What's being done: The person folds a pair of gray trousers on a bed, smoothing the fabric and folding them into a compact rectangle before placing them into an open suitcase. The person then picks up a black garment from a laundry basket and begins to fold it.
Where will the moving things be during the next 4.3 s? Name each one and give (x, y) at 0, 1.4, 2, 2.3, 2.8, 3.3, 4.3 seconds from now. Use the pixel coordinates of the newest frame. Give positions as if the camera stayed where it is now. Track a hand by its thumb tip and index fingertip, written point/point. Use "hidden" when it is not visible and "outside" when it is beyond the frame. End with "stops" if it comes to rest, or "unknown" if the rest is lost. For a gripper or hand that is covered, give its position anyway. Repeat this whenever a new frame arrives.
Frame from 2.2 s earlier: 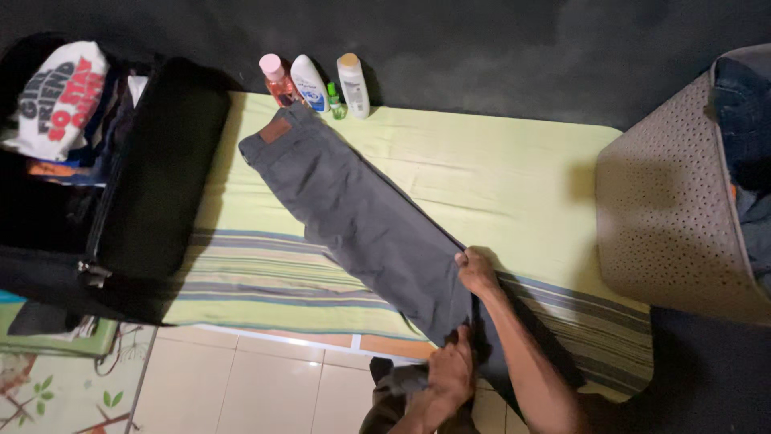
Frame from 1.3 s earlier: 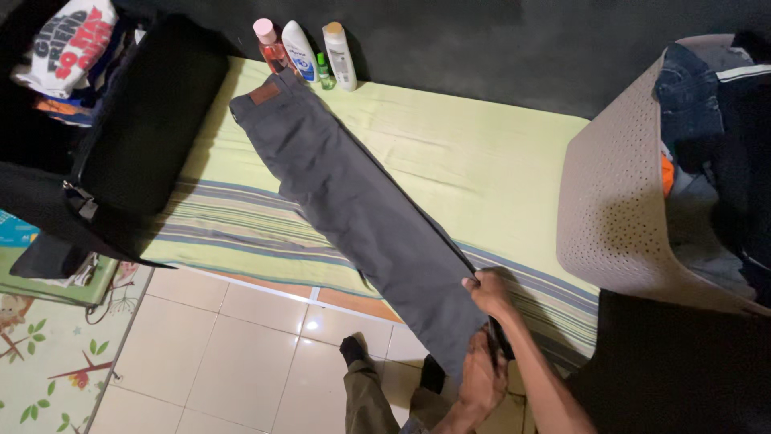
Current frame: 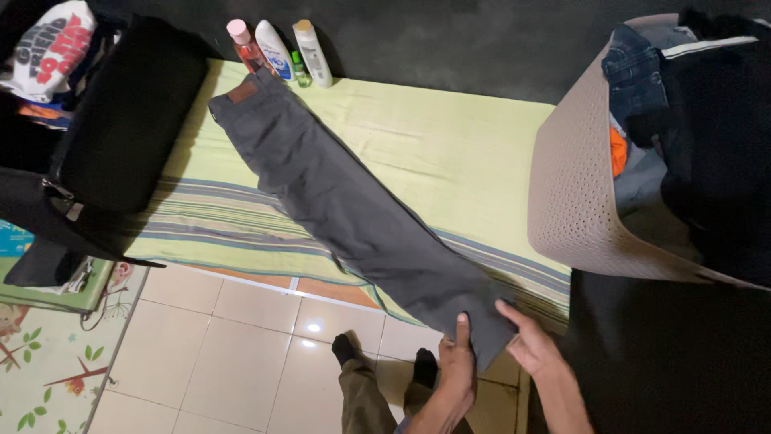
gray trousers: (355, 217) (318, 174) (323, 173) (328, 165) (337, 151) (327, 144) (334, 145)
left hand: (460, 316)/(471, 322) (300, 183)/(282, 178) (284, 173)/(277, 169) (287, 174)/(278, 176) (352, 165)/(330, 160) (395, 150)/(389, 140) (412, 148)/(396, 145)
right hand: (498, 299)/(487, 300) (383, 229)/(411, 216) (405, 216)/(422, 212) (423, 186)/(432, 189) (441, 158)/(450, 158) (398, 151)/(399, 156) (410, 175)/(412, 176)

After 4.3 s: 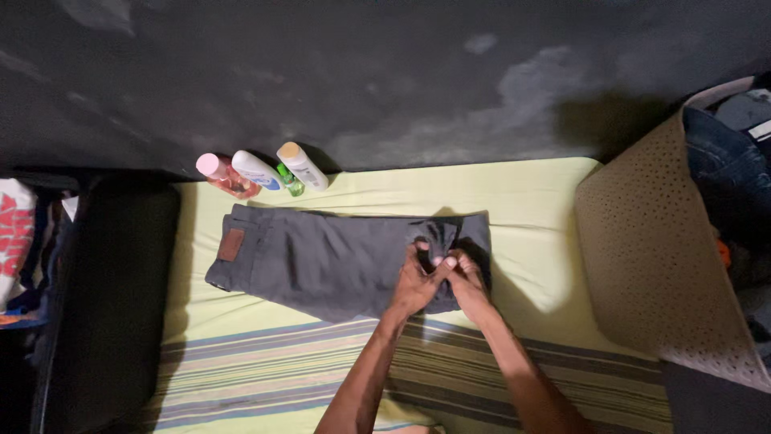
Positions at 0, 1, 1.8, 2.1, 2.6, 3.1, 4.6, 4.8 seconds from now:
gray trousers: (352, 259) (342, 266) (330, 266) (329, 264) (342, 258) (354, 256) stops
left hand: (452, 261)/(425, 247) (292, 238)/(285, 236) (265, 248)/(247, 244) (259, 241)/(234, 239) (251, 242)/(238, 250) (344, 253)/(337, 227) (290, 249)/(274, 229) (296, 252)/(281, 229)
right hand: (443, 265)/(444, 263) (421, 261)/(441, 236) (395, 278)/(431, 250) (404, 263)/(429, 259) (421, 242)/(430, 243) (360, 251)/(358, 225) (413, 225)/(431, 203) (349, 262)/(355, 236)

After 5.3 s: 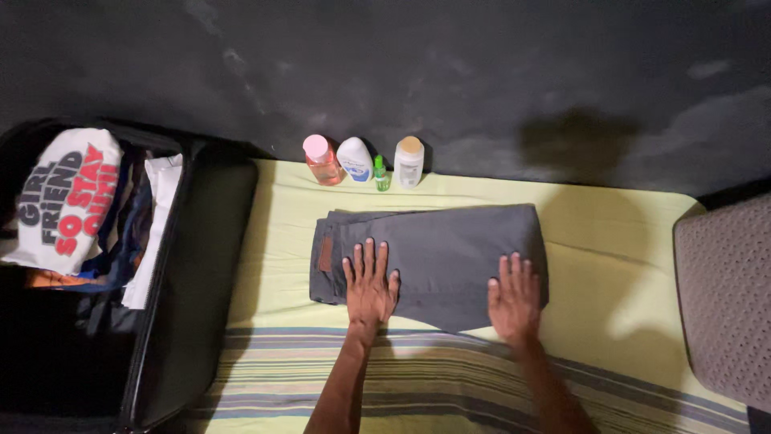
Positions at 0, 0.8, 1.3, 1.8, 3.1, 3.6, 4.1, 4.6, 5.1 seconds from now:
gray trousers: (431, 263) (425, 265) (426, 268) (427, 269) (427, 272) (421, 269) (424, 268) (416, 266) (395, 266)
left hand: (393, 273)/(380, 244) (382, 251)/(365, 224) (351, 250)/(335, 246) (339, 251)/(331, 250) (390, 252)/(371, 225) (355, 257)/(333, 237) (375, 269)/(353, 248) (456, 287)/(446, 260) (414, 260)/(419, 267)
right hand: (490, 282)/(504, 258) (435, 253)/(444, 228) (448, 254)/(461, 231) (447, 252)/(462, 230) (464, 243)/(482, 220) (477, 264)/(494, 240) (510, 260)/(538, 247) (488, 256)/(497, 254) (446, 266)/(440, 247)

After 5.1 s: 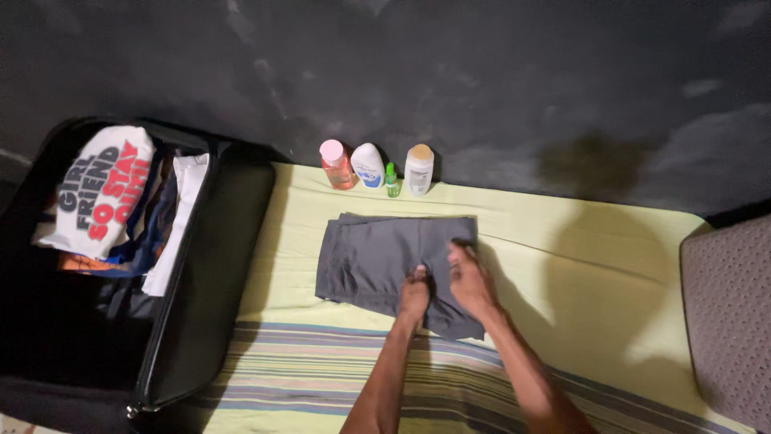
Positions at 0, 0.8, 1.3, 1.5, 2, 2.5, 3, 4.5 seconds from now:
gray trousers: (402, 268) (403, 267) (400, 271) (401, 271) (380, 262) (373, 259) (372, 265) (357, 265)
left hand: (421, 263)/(426, 271) (422, 267)/(418, 272) (445, 304)/(427, 274) (443, 306)/(423, 273) (385, 293)/(399, 277) (363, 306)/(379, 290) (344, 330)/(342, 323) (362, 293)/(329, 272)
right hand: (452, 269)/(447, 251) (425, 256)/(425, 228) (443, 257)/(459, 233) (457, 271)/(489, 258) (396, 257)/(409, 253) (333, 263)/(356, 234) (343, 268)/(351, 241) (365, 242)/(371, 213)

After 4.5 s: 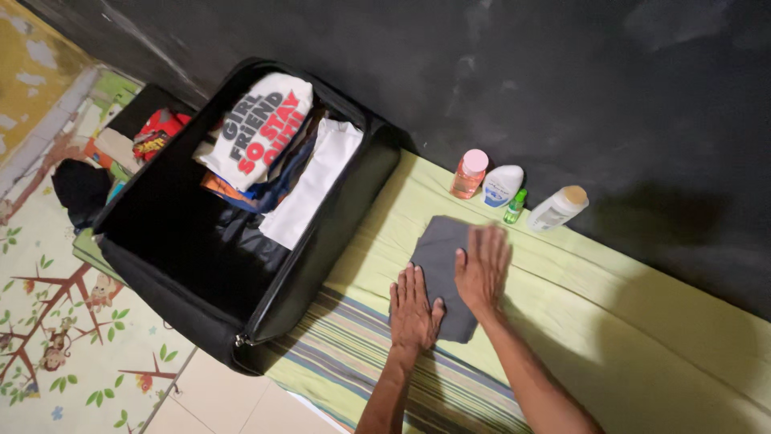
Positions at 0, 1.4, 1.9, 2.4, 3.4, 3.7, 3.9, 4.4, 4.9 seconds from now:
gray trousers: (443, 272) (400, 222) (292, 145) (305, 156) (346, 180) (339, 178) (341, 180) (345, 179) (320, 153)
left hand: (439, 301)/(415, 269) (371, 236)/(367, 217) (269, 153)/(273, 141) (291, 168)/(296, 156) (319, 204)/(302, 175) (321, 225)/(320, 190) (331, 223)/(329, 192) (336, 236)/(336, 189) (327, 180)/(330, 162)
right hand: (459, 253)/(475, 228) (442, 230)/(447, 208) (324, 152)/(345, 139) (307, 177)/(348, 152) (328, 210)/(343, 200) (332, 231)/(340, 221) (333, 229)/(341, 220) (334, 226)/(341, 202) (316, 186)/(321, 163)

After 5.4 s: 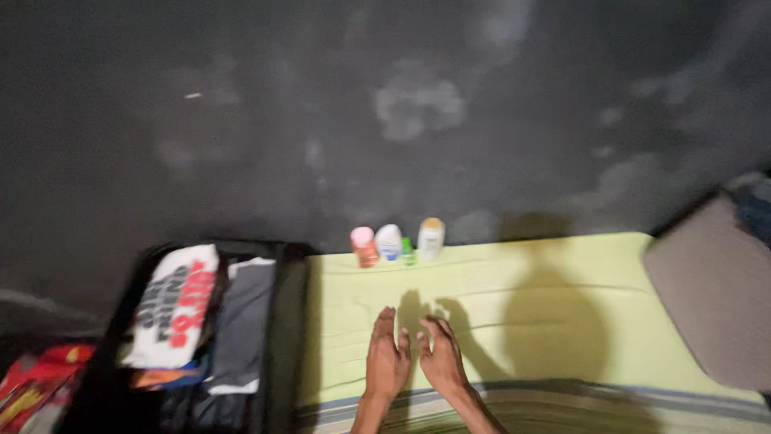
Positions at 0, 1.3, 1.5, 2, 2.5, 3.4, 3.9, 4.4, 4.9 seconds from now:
black garment: hidden outside outside outside outside (599, 309) (514, 339) (500, 347) (486, 346)
left hand: (402, 330)/(391, 308) (758, 321)/(753, 288) outside outside outside (528, 308)/(530, 303) (463, 331)/(471, 328) (474, 388)/(459, 367) (511, 427)/(460, 397)
right hand: (425, 335)/(424, 318) outside outside outside (761, 326)/outside (619, 332)/(612, 343) (532, 347)/(532, 349) (490, 346)/(506, 343) (479, 334)/(507, 345)

